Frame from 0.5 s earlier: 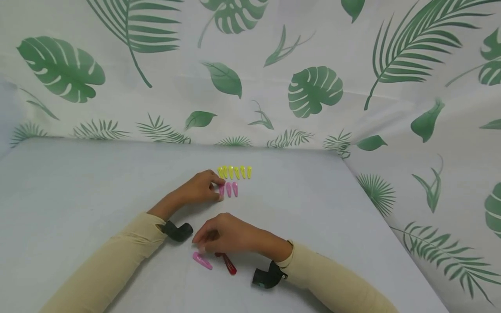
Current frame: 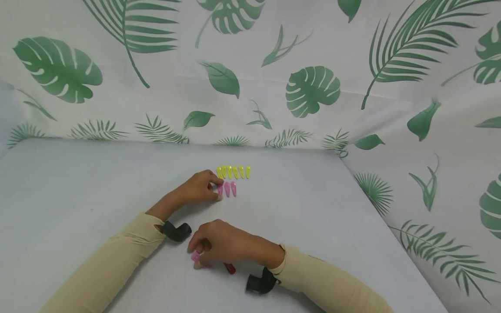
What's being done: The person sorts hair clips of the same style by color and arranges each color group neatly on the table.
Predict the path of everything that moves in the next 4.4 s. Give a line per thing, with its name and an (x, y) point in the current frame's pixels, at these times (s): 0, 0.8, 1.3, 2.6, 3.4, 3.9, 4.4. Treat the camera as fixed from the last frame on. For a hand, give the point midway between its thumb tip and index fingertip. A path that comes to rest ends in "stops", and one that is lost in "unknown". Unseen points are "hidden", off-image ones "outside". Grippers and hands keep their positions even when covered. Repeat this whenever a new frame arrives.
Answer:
pink hair clip: (200, 260) (195, 253) (205, 234) (240, 189) stops
left hand: (230, 190) (230, 189) (228, 189) (231, 189) (230, 189) (232, 188) (239, 220)
right hand: (203, 258) (202, 250) (210, 230) (247, 184) (249, 182) (250, 179) (249, 200)

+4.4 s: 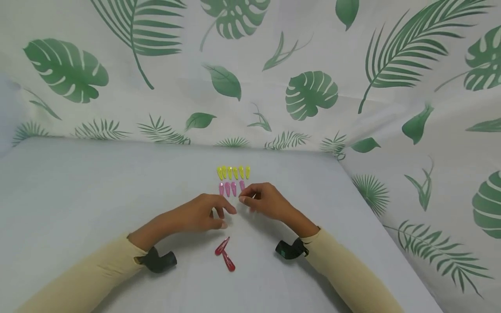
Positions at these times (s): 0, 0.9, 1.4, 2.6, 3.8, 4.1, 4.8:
red hair clip: (222, 247) (222, 247) (224, 246) (214, 212) (217, 211) stops
red hair clip: (229, 262) (229, 262) (229, 262) (225, 265) (238, 217) (236, 212) (230, 209)
left hand: (239, 218) (232, 247) (235, 247) (226, 217) (230, 204) stops
right hand: (249, 199) (245, 228) (244, 254) (233, 263) (243, 219) (242, 207) (237, 204)

